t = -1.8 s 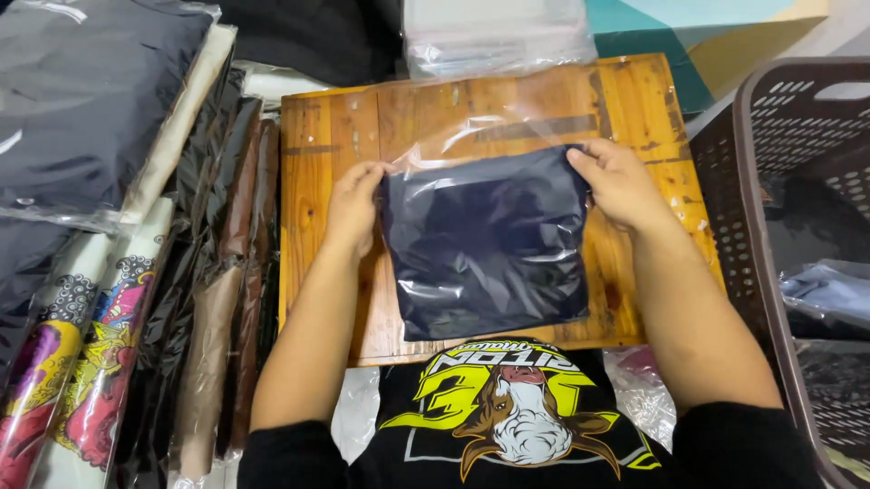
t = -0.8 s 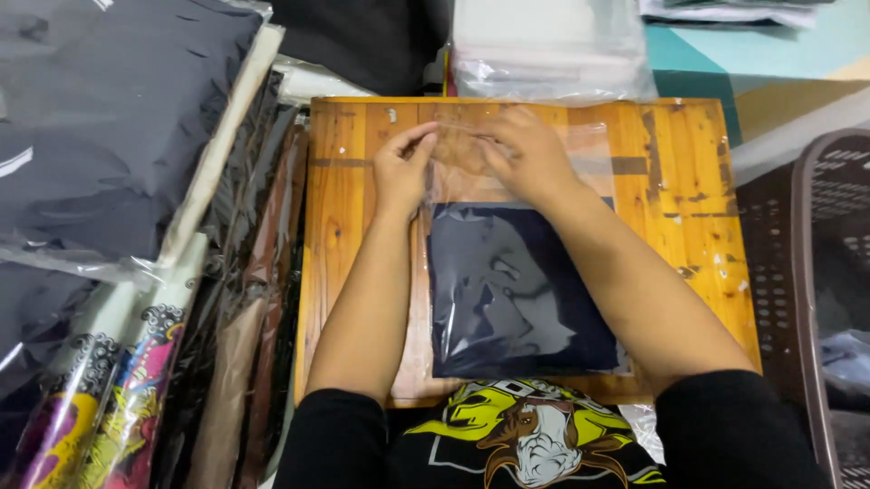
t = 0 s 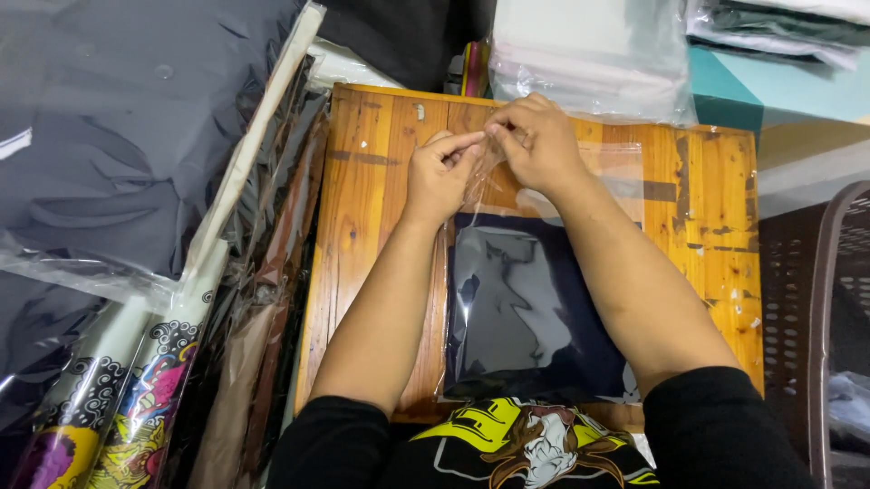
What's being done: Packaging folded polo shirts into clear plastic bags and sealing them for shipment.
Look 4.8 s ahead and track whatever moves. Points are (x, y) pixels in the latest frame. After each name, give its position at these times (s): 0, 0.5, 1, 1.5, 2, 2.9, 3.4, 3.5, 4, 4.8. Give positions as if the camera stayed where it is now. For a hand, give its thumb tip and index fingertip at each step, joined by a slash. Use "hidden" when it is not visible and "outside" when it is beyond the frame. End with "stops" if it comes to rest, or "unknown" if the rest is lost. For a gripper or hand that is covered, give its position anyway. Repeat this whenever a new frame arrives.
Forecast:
navy polo shirt in clear plastic bag: (533, 302) (534, 300) (537, 296) (546, 298) (551, 299) (549, 301) (544, 297) (548, 297) (549, 296) (556, 302)
thin clear adhesive backing strip: hidden hidden (565, 138) (851, 123) hidden hidden hidden hidden hidden hidden
left hand: (479, 150)/(484, 136) (476, 144)/(480, 131) (459, 138)/(453, 109) (453, 138)/(443, 108) (471, 183)/(458, 186) (464, 204)/(457, 180) (458, 193)/(458, 182) (462, 194)/(462, 184) (469, 204)/(468, 190) (465, 219)/(466, 205)
right hand: (490, 127)/(489, 129) (483, 134)/(488, 131) (577, 82)/(570, 85) outside (781, 186)/(807, 205) (650, 221)/(653, 205) (647, 218)/(650, 207) (648, 219)/(652, 209) (634, 225)/(644, 210) (649, 242)/(658, 231)

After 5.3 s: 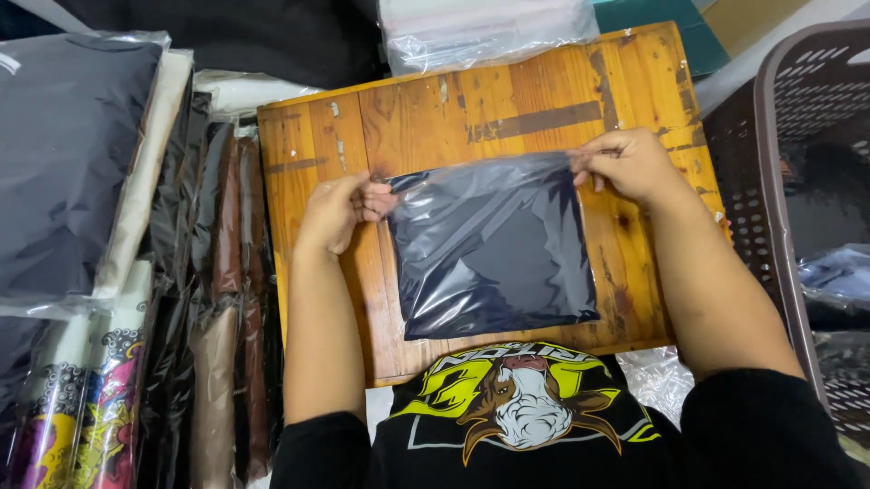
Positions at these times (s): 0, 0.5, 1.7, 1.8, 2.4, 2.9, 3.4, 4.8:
navy polo shirt in clear plastic bag: (491, 246) (492, 245) (494, 251) (494, 252) (496, 254) (495, 256) (491, 260) (487, 220)
left hand: (366, 174)/(387, 183) (385, 196)/(383, 179) (388, 221)/(387, 193) (390, 224)/(390, 195) (394, 231)/(393, 200) (396, 241)/(394, 193) (386, 241)/(401, 200) (415, 215)/(390, 217)
right hand: (578, 159)/(575, 154) (581, 156)/(578, 141) (588, 190)/(584, 168) (587, 194)/(585, 173) (585, 203)/(585, 189) (583, 226)/(583, 201) (596, 235)/(582, 208) (574, 182)/(590, 167)

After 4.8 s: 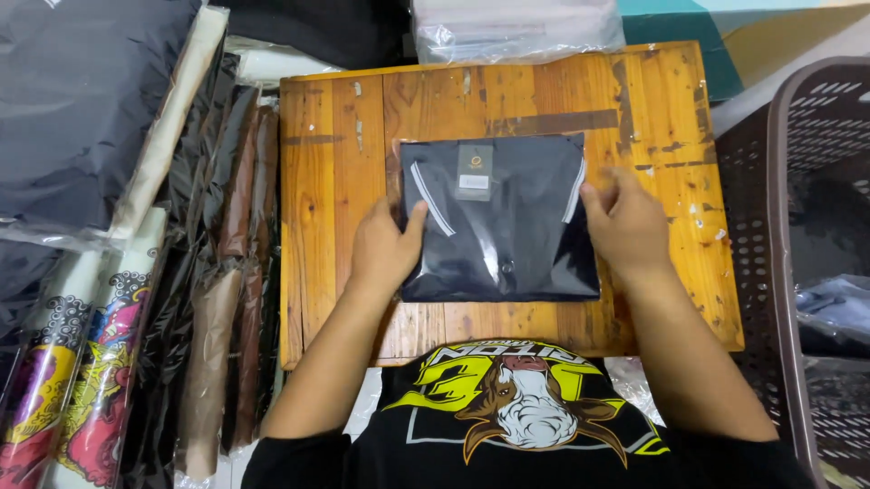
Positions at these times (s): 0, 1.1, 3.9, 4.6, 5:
navy polo shirt in clear plastic bag: (496, 219) (495, 219) outside outside outside
left hand: (427, 206)/(402, 206) (493, 195)/(485, 160) outside outside outside
right hand: (585, 193)/(601, 180) (481, 221)/(491, 175) outside outside outside

